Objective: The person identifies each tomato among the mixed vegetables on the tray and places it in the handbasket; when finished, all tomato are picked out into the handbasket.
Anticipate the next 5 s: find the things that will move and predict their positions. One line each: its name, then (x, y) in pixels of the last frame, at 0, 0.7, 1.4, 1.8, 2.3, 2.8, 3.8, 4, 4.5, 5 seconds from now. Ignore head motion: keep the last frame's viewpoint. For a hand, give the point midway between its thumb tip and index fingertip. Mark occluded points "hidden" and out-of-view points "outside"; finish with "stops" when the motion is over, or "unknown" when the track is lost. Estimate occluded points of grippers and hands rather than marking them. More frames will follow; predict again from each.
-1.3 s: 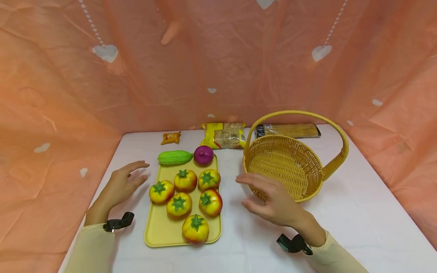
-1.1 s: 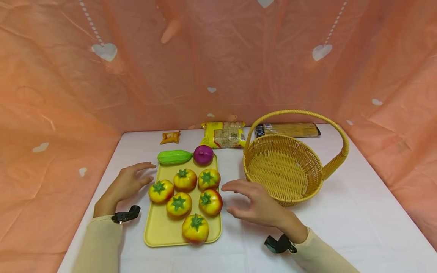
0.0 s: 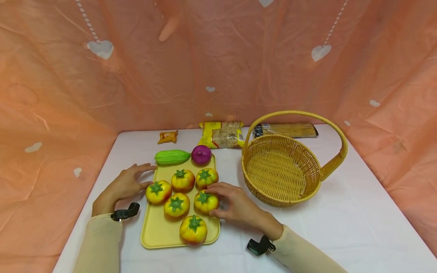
yellow-red tomato: (206, 202) (216, 196) (267, 171) (265, 166) (258, 168) (257, 173) hidden hidden (248, 170) (248, 170)
right hand: (205, 203) (216, 196) (270, 170) (268, 165) (258, 168) (257, 171) (230, 162) (220, 163) (205, 171) (204, 175)

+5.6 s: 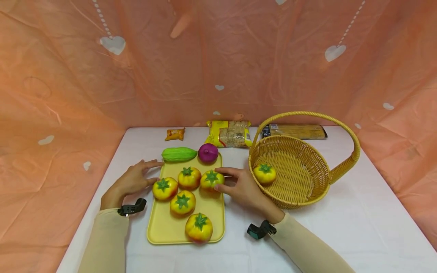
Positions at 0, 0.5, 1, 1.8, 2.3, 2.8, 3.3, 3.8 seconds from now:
yellow-red tomato: (212, 181) (233, 188) (280, 184) (275, 184) (268, 180) (272, 186) stops
right hand: (212, 179) (235, 185) (283, 181) (275, 181) (268, 179) (273, 177) (232, 206) (204, 226)

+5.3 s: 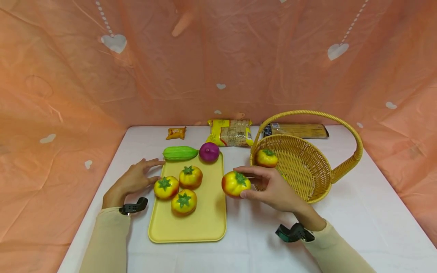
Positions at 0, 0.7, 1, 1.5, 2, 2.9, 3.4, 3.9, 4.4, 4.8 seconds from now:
yellow-red tomato: (236, 184) (263, 165) (269, 174) (267, 178) (264, 175) stops
yellow-red tomato: (184, 202) (184, 202) (184, 202) (184, 202) (184, 202) (184, 202) (183, 205) (182, 207) (195, 203) (227, 196)
right hand: (234, 183) (262, 163) (266, 170) (265, 166) (245, 174) (193, 192) (185, 197) (180, 205) (193, 201) (227, 193)

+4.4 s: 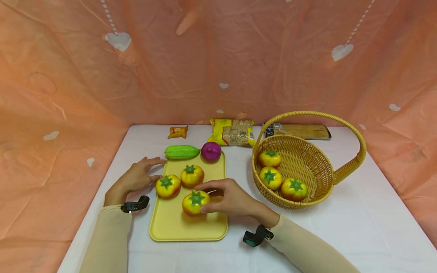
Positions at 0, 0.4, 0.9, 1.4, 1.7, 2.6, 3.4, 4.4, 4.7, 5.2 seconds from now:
yellow-red tomato: (196, 202) (229, 195) (272, 183) (286, 186) (282, 184) (280, 184) (280, 189) stops
right hand: (195, 201) (229, 192) (274, 182) (285, 183) (281, 181) (278, 178) (255, 178) (193, 167) (189, 168) (191, 174)

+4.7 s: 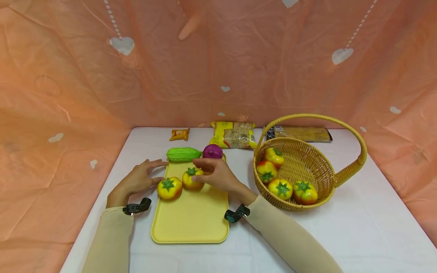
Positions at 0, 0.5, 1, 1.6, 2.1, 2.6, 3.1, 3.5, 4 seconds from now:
yellow-red tomato: (193, 178) (196, 179) (211, 188) (254, 184) (269, 174) (270, 168) (270, 170) (268, 178) hidden
right hand: (191, 170) (193, 176) (208, 185) (252, 181) (269, 171) (268, 167) (267, 168) (266, 165) (248, 166)

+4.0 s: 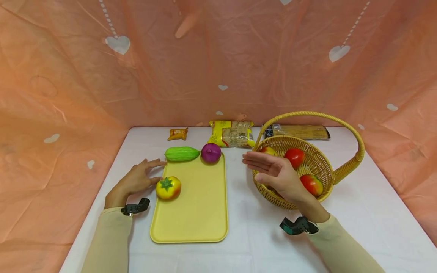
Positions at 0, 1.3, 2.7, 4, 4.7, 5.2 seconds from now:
yellow-red tomato: (168, 188) (168, 189) (206, 195) (280, 182) (271, 177) (272, 181)
right hand: (247, 165) (166, 179) (206, 191) (279, 180) (268, 176) (268, 180)

